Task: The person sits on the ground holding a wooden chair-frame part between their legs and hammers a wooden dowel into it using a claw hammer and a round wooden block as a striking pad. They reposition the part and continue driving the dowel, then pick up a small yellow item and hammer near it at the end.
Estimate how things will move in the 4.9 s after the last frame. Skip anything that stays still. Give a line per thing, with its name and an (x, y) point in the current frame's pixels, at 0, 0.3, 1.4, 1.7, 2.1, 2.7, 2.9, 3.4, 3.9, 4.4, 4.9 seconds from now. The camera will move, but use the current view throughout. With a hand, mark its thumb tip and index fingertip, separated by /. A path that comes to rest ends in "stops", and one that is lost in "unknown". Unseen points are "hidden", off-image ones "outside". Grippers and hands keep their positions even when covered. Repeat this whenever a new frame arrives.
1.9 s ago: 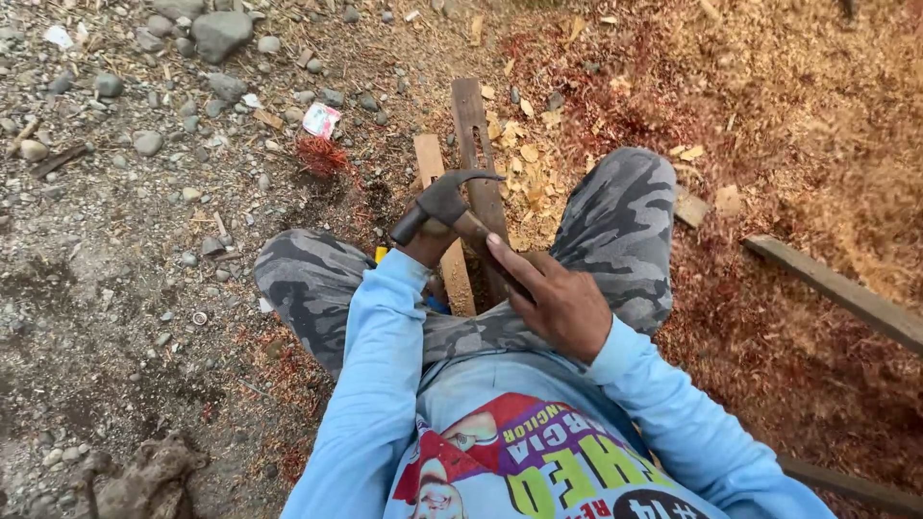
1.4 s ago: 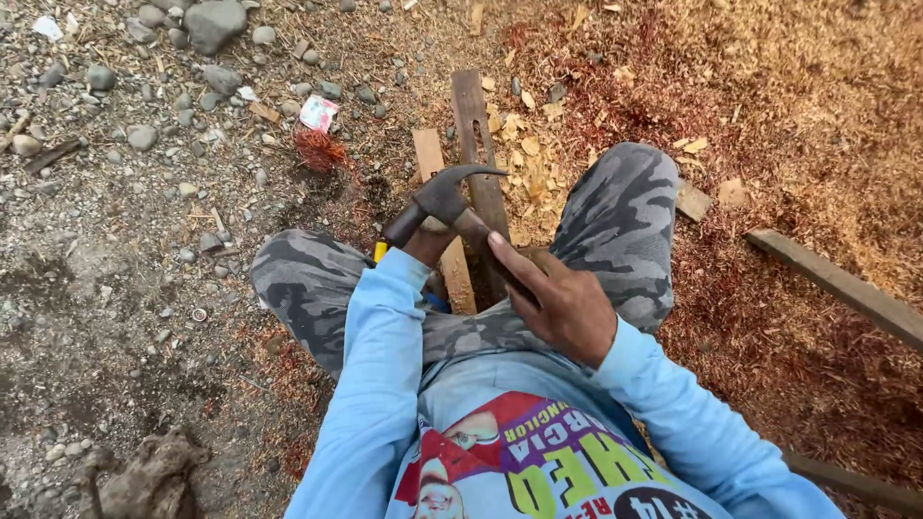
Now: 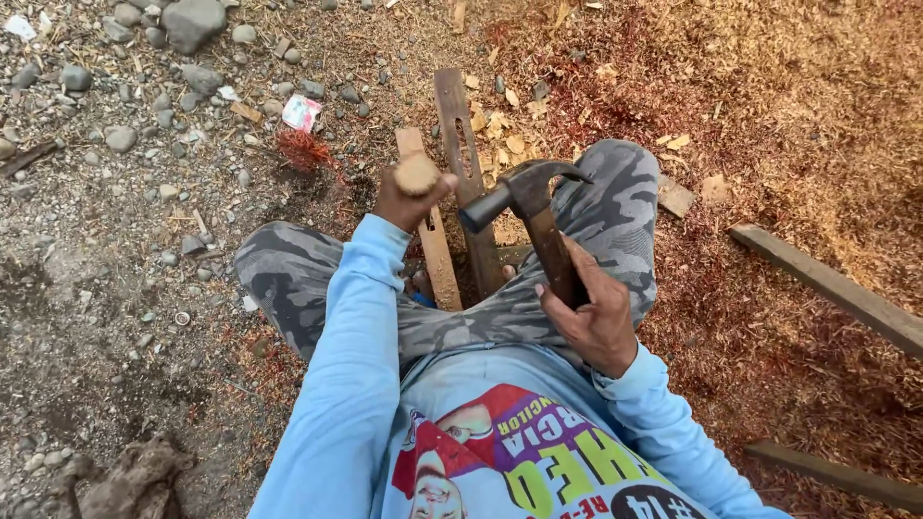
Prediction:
claw hammer: (542, 231) (541, 231) (469, 225) (491, 228) (459, 215) (490, 216) (506, 229) (535, 217) (549, 202) (464, 209) (471, 203)
wooden-handled chisel: (417, 180) (441, 185) hidden hidden (418, 214) (411, 172) (428, 145) (424, 172) (426, 182) (422, 199) (415, 182)
left hand: (456, 181)/(442, 177) (479, 193)/(462, 181) (438, 180)/(452, 174) (446, 185)/(455, 175) (443, 188)/(452, 182) (443, 180)/(437, 169) (450, 157)/(442, 142) (460, 185)/(446, 176) (462, 197)/(452, 176) (464, 202)/(462, 182) (455, 203)/(442, 172)
right hand: (542, 287)/(563, 232) (543, 291)/(564, 233) (499, 281)/(505, 215) (510, 283)/(540, 219) (497, 281)/(507, 209) (511, 276)/(518, 218) (520, 285)/(528, 229) (533, 277)/(552, 221) (527, 264)/(567, 201) (493, 275)/(507, 205) (498, 264)/(502, 196)

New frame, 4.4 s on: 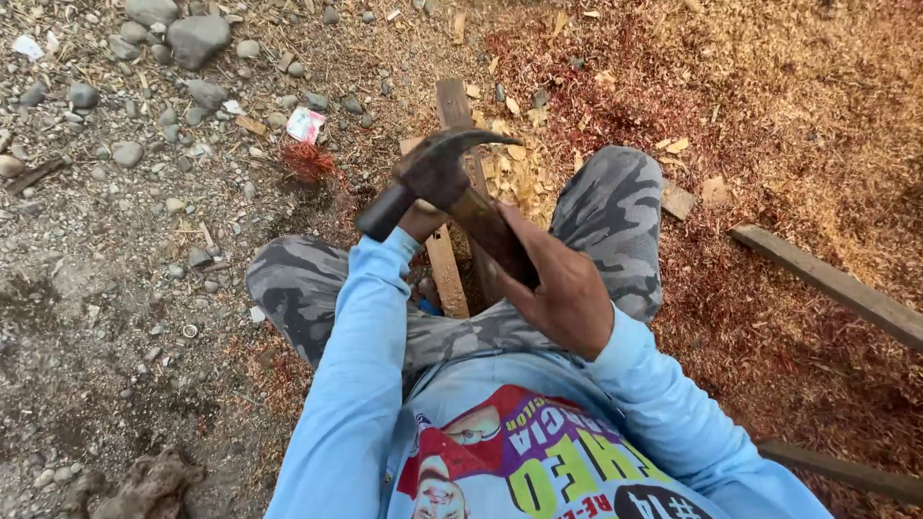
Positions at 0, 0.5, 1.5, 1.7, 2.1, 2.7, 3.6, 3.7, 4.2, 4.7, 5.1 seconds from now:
claw hammer: (469, 206) (474, 205) (523, 231) (553, 234) (611, 208) (688, 225) (634, 233) (631, 225) (626, 205) (639, 198) (650, 207)
wooden-handled chisel: (425, 206) (418, 189) (400, 143) (468, 205) (447, 203) (262, 270) hidden hidden hidden hidden hidden
yellow-handled chisel: hidden hidden hidden (361, 257) (361, 257) (361, 257) (329, 294) (274, 282) (443, 153) (430, 158) (446, 179)
left hand: (466, 209)/(464, 190) (457, 209)/(445, 179) (443, 145)/(428, 142) (496, 199)/(489, 185) (486, 222)/(504, 197) (278, 279)/(241, 261) (339, 292)/(325, 281) (304, 277)/(277, 267) (456, 165)/(424, 159) (443, 167)/(423, 166) (452, 186)/(430, 187)
right hand: (497, 272)/(511, 201) (501, 264)/(504, 197) (513, 276)/(525, 229) (537, 281)/(553, 238) (581, 245)/(596, 215) (659, 249)/(670, 230) (606, 262)/(619, 235) (606, 260)/(621, 235) (600, 242)/(616, 220) (610, 231)/(619, 211) (620, 234)/(626, 213)

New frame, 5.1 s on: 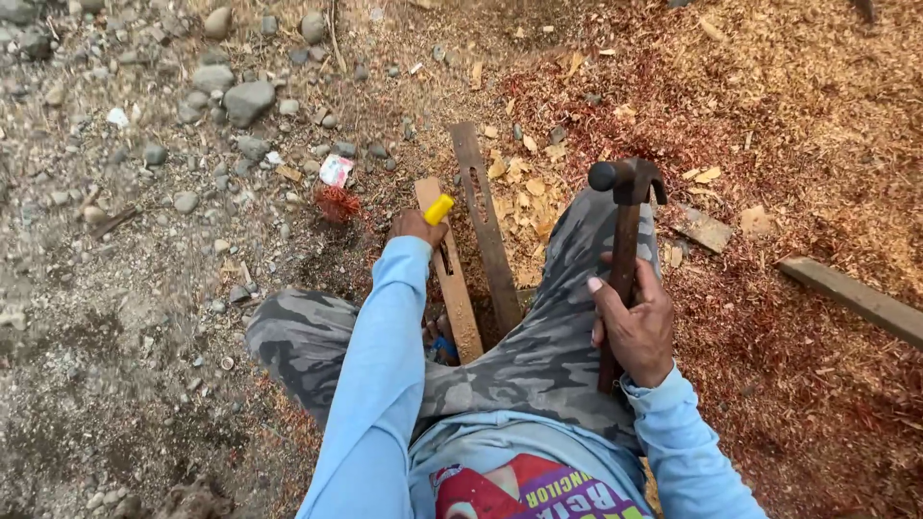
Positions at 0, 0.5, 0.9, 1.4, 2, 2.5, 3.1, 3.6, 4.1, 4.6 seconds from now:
claw hammer: (625, 252) (617, 245) (589, 278) (553, 250) (535, 271) (529, 272) (538, 281) (525, 275) (533, 261) (535, 233)
yellow-handled chisel: (434, 218) (345, 160) (405, 181) (409, 188) (415, 193) (430, 209) (450, 217) (446, 215) (438, 207) (437, 206)
left hand: (445, 222)/(425, 223) (362, 158)/(346, 139) (438, 173)/(435, 166) (438, 185)/(437, 177) (454, 186)/(435, 182) (467, 208)/(443, 216) (484, 220)/(461, 218) (473, 217)/(459, 215) (469, 209)/(457, 209) (467, 212)/(456, 207)
right hand: (593, 281)/(602, 258) (587, 276)/(599, 254) (558, 310)/(582, 289) (516, 291)/(541, 270) (512, 297)/(535, 282) (509, 296)/(530, 284) (501, 286)/(520, 267) (492, 281)/(509, 271) (495, 267)/(505, 247) (482, 264)/(498, 246)

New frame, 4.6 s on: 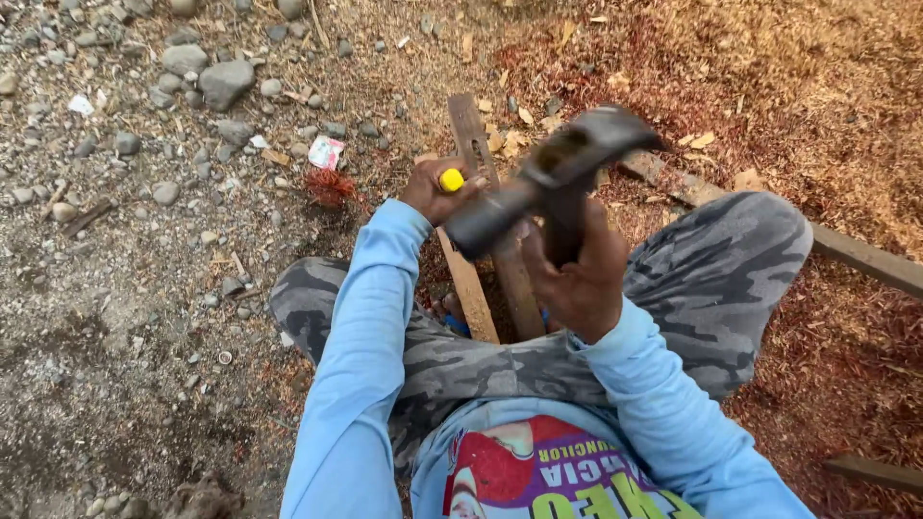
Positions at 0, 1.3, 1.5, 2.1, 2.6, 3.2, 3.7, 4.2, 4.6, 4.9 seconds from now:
claw hammer: (562, 205) (515, 218) (517, 214) (519, 206) (510, 212) (508, 268) (449, 233) (452, 223) (445, 218) (487, 244)
yellow-handled chisel: (450, 185) (424, 167) (396, 138) (384, 179) (387, 182) (400, 203) (403, 195) (407, 187) (416, 191) (423, 194)
left hand: (479, 190)/(466, 186) (447, 146)/(438, 152) (417, 119)/(411, 128) (414, 156)/(407, 169) (418, 161)/(408, 176) (426, 180)/(411, 195) (417, 176)/(409, 178) (443, 189)/(432, 183) (441, 186)/(440, 180) (447, 182)/(436, 181)
right hand: (509, 240)/(524, 221) (508, 250)/(521, 226) (510, 251)/(520, 233) (503, 244)/(514, 229) (494, 246)/(505, 231) (470, 263)/(482, 240) (467, 257)/(473, 232) (473, 253)/(476, 227) (482, 255)/(486, 228) (477, 258)/(485, 225)

